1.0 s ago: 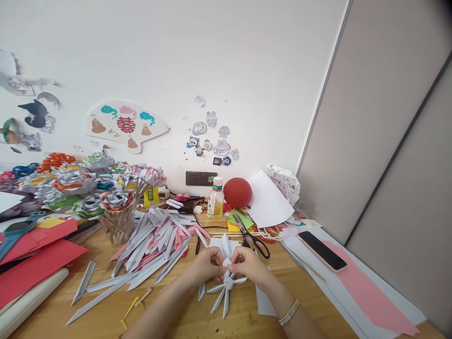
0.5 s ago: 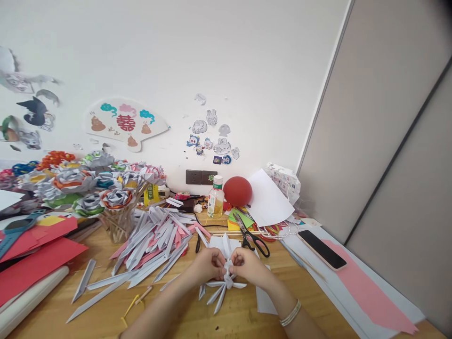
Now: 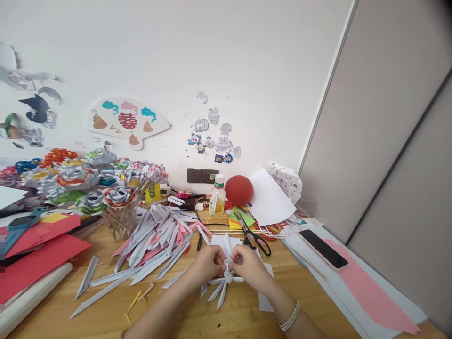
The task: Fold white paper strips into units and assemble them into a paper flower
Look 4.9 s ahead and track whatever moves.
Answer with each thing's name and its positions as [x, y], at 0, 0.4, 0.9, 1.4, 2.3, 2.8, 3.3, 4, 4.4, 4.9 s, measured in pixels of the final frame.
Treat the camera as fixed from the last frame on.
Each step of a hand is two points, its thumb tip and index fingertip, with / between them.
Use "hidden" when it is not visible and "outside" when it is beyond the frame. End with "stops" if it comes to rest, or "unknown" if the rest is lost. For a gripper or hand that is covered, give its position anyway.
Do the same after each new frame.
white folded paper flower: [227, 274] [229, 271] [228, 268] [225, 267] [226, 264] [225, 261] [225, 262] [223, 262] stops
left hand: [225, 269]/[224, 265] [223, 267]/[225, 266] [222, 264]/[223, 269] [231, 252]/[226, 260] [230, 250]/[222, 257] [225, 248]/[220, 254] [226, 246]/[220, 253] [222, 246]/[219, 252] stops
right hand: [232, 266]/[233, 264] [233, 262]/[232, 263] [234, 261]/[231, 262] [231, 260]/[226, 260] [230, 262]/[227, 260] [230, 259]/[227, 257] [230, 257]/[228, 260] [232, 259]/[223, 259] [232, 265]/[221, 259] [223, 262]/[219, 257]

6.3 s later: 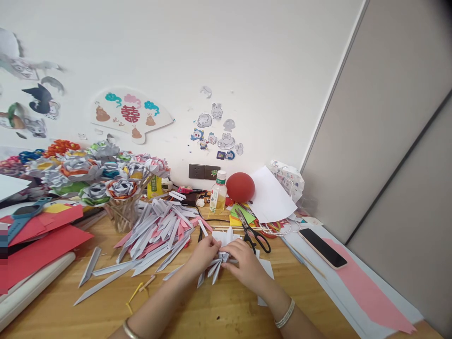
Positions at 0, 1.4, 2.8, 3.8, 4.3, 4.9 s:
right hand: [222, 265]/[219, 254] [221, 268]/[220, 252] [310, 242]/[320, 241] [309, 240]/[319, 242] [308, 239]/[317, 243] [295, 226]/[294, 225]

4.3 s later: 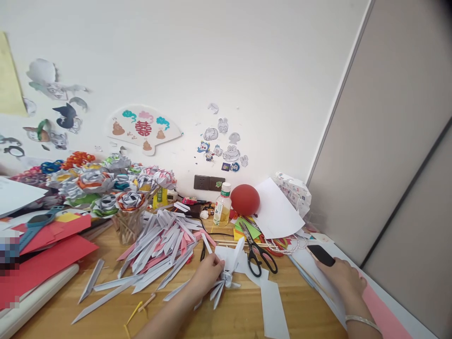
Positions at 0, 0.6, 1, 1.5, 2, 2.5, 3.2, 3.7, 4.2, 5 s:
white folded paper flower: [226, 276] [225, 271] [232, 271] [234, 273] [239, 262] [237, 267] [235, 272] [236, 276] [236, 276] [236, 283]
left hand: [224, 261]/[220, 267] [227, 254]/[218, 261] [235, 261]/[230, 263] [232, 258]/[229, 266] [233, 260]/[231, 252] [236, 261]/[236, 257] [238, 262]/[241, 258] [237, 260]/[243, 262] [233, 265]/[234, 266] [233, 272]/[233, 274]
right hand: [319, 258]/[330, 264] [304, 243]/[303, 242] [240, 265]/[237, 263] [243, 263]/[245, 265] [249, 260]/[244, 252] [242, 265]/[239, 263] [240, 268]/[241, 265] [238, 267]/[242, 267] [239, 268]/[242, 266] [236, 274]/[242, 270]

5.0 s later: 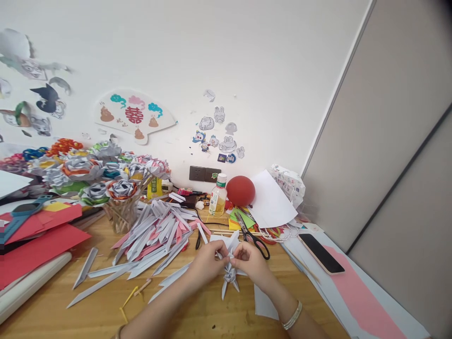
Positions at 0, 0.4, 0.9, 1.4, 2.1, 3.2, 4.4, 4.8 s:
left hand: [227, 258]/[227, 260] [228, 264]/[226, 265] [230, 259]/[229, 262] [226, 259]/[227, 264] [227, 261]/[229, 266] [233, 250]/[223, 259] [225, 249]/[220, 259] [224, 248]/[220, 258]
right hand: [229, 260]/[235, 257] [231, 258]/[237, 257] [231, 259]/[236, 256] [233, 258]/[237, 259] [234, 261]/[235, 262] [229, 263]/[226, 268] stops

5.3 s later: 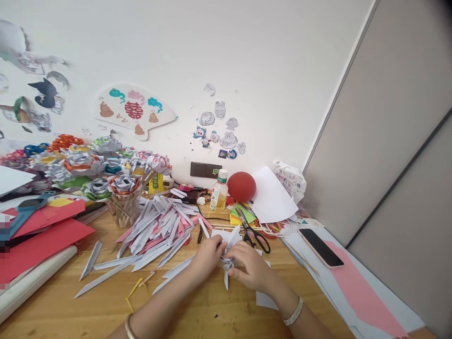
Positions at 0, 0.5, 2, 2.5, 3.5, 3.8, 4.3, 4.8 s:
left hand: [225, 242]/[220, 251] [226, 241]/[220, 250] [222, 241]/[218, 248] [226, 244]/[222, 252] [225, 244]/[220, 252] [229, 246]/[227, 249] [233, 245]/[227, 245] [231, 239]/[226, 244]
right hand: [228, 273]/[223, 262] [225, 274]/[223, 257] [228, 272]/[225, 256] [230, 268]/[227, 256] [229, 273]/[223, 260] [237, 261]/[229, 255] [237, 246]/[236, 245] [240, 246]/[238, 246]

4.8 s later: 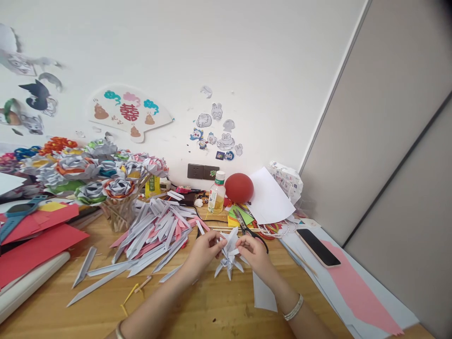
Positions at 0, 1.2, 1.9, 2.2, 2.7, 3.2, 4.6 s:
white folded paper flower: [229, 258] [231, 261] [232, 264] [233, 263] [234, 261] [236, 265] [233, 267]
left hand: [229, 241]/[224, 246] [228, 246]/[230, 241] [227, 253]/[228, 255] [232, 253]/[228, 254] [234, 252]/[229, 254] [235, 252]/[231, 254] [230, 258]/[229, 261]
right hand: [238, 248]/[236, 248] [234, 252]/[234, 247] [232, 252]/[233, 249] [233, 253]/[234, 250] [233, 254]/[236, 250] [234, 254]/[236, 250] [234, 256]/[235, 257]

